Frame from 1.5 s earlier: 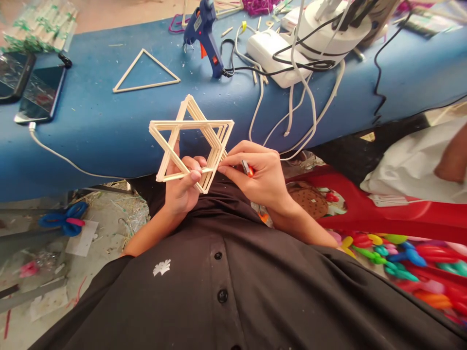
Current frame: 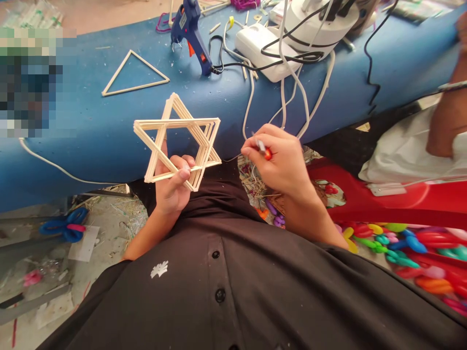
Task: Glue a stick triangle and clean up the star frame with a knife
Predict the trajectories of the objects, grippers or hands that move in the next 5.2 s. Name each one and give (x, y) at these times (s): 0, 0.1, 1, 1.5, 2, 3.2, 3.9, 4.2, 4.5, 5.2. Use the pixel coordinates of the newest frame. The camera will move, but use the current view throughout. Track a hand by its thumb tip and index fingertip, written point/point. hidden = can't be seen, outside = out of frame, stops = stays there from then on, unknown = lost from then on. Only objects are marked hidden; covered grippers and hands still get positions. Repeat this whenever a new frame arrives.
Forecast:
wooden stick star frame: (177, 144) (165, 142) (203, 193) hidden hidden (98, 156) (106, 154) (134, 157) (174, 171) (199, 182)
orange utility knife: (264, 151) (288, 141) (208, 153) hidden hidden (84, 131) (104, 139) (115, 135) (152, 138) (227, 141)
left hand: (188, 168)/(170, 141) (176, 170)/(159, 143) (183, 203)/(202, 166) unknown
right hand: (243, 149)/(244, 155) (264, 137)/(265, 143) (204, 158)/(207, 159) (199, 187)/(197, 177) (204, 189)/(201, 176) (243, 178)/(249, 178) (198, 178)/(197, 166) (215, 174)/(230, 170) (220, 172)/(216, 174) (212, 145)/(218, 142)

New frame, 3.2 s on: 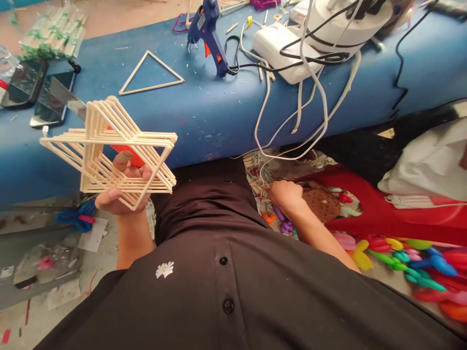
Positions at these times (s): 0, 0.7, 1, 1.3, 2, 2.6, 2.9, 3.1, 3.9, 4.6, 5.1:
wooden stick star frame: (113, 154) (120, 152) (147, 157) (183, 171) (208, 183) (204, 167) (196, 160) (187, 156) (192, 158) (199, 161) (197, 172)
orange utility knife: (102, 129) (119, 137) (131, 134) (165, 138) (240, 143) (256, 142) (254, 147) (265, 156) (269, 148) (329, 146) (256, 159)
left hand: (113, 189)/(129, 154) (118, 187)/(131, 154) (135, 190)/(152, 160) (163, 199)/(185, 172) (189, 203)/(209, 182) (146, 182)/(201, 162) (185, 178)/(186, 161) (184, 178)/(179, 161) (192, 181)/(185, 165) (203, 188)/(191, 179) (207, 183)/(197, 168)
right hand: (252, 181)/(258, 182) (206, 179)/(205, 166) (223, 176)/(239, 173) (230, 175)/(225, 176) (224, 147)/(230, 144) (228, 142)/(226, 146) (231, 143)/(230, 136) (229, 150)/(236, 144) (231, 143)/(233, 148) (337, 125)/(314, 138) (225, 175)/(226, 159)

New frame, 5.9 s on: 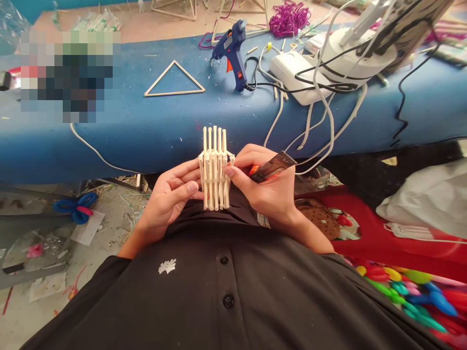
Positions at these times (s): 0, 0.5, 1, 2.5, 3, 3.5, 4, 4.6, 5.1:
wooden stick star frame: (216, 168) (211, 179) (208, 183) (210, 186) (212, 186) (213, 186) (213, 188) (217, 189) (219, 188)
orange utility knife: (269, 169) (264, 151) (250, 158) (272, 124) (254, 162) (257, 163) (255, 162) (290, 145) (285, 142)
left hand: (201, 181)/(207, 160) (215, 226)/(222, 193) (226, 202)/(226, 196) (222, 217)/(222, 214) (228, 216)/(229, 213) (229, 214)/(228, 214) (225, 219)/(227, 217) (227, 218)/(228, 217) (228, 210)/(230, 208)
right hand: (219, 170)/(227, 179) (217, 159)/(225, 163) (241, 161)/(243, 168) (254, 123)/(270, 139) (235, 169)/(258, 170) (233, 169)/(258, 169) (233, 168)/(254, 170) (248, 145)/(253, 152) (241, 151)/(242, 158)

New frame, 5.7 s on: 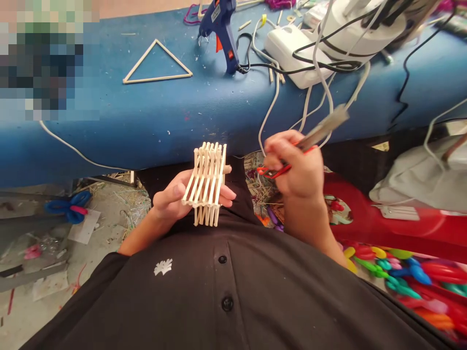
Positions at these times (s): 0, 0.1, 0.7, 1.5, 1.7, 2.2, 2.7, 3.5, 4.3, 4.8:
wooden stick star frame: (207, 183) (207, 186) (210, 184) (209, 187) (207, 186) (203, 182) (205, 186) (212, 183) (206, 176) (202, 174)
orange utility knife: (305, 146) (261, 158) (255, 154) (267, 154) (276, 140) (306, 146) (242, 168) (237, 164) (236, 163) (237, 160)
left hand: (180, 188)/(227, 180) (173, 190)/(228, 186) (224, 211)/(228, 191) (218, 215)/(228, 191) (211, 212)/(225, 187) (201, 211)/(216, 192) (215, 227)/(227, 197) (229, 218)/(229, 199) (219, 200)/(218, 198) (218, 196)/(217, 191)
right hand: (277, 140)/(277, 148) (224, 169)/(227, 156) (220, 158)/(217, 155) (231, 148)/(230, 160) (246, 132)/(246, 148) (276, 132)/(276, 159) (238, 145)/(265, 172) (243, 143)/(259, 170) (244, 144)/(256, 169) (246, 141)/(255, 166)

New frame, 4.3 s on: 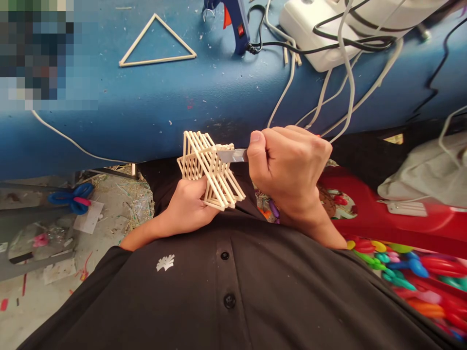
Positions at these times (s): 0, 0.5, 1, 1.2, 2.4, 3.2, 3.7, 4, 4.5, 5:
wooden stick star frame: (209, 170) (205, 167) (201, 167) (197, 164) (200, 179) (204, 183) (204, 183) (205, 184) (205, 183) (202, 181)
orange utility knife: (244, 156) (244, 153) (245, 158) (245, 161) (251, 150) stops
left hand: (223, 195)/(223, 193) (222, 191)/(221, 185) (215, 192)/(218, 186) (209, 189)/(218, 174) (188, 205)/(198, 165) (185, 208)/(208, 164) (187, 208)/(210, 166) (188, 210)/(213, 169) (189, 210)/(209, 167) (186, 206)/(207, 166)

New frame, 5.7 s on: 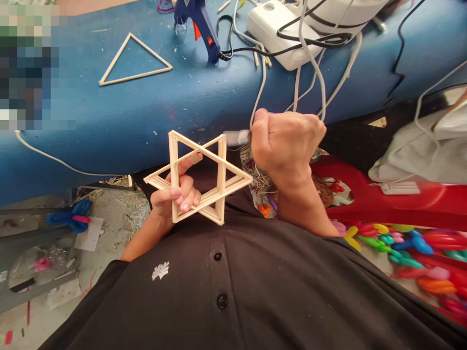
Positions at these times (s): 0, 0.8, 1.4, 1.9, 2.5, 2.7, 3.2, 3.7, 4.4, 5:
wooden stick star frame: (198, 178) (197, 180) (196, 182) (197, 188) (199, 188) (192, 188) (197, 189) (198, 189) (197, 193) (196, 192)
orange utility knife: (246, 137) (244, 155) (243, 144) (294, 111) (288, 128) (300, 126) (245, 165) (243, 155) (253, 157) (242, 157)
right hand: (262, 105)/(263, 128) (249, 123)/(256, 157) (247, 118)/(249, 146) (270, 126)/(269, 137) (236, 141)/(238, 145) (287, 137)/(280, 122) (243, 139)/(264, 168) (252, 128)/(263, 158) (252, 125)/(276, 158) (241, 130)/(255, 160)

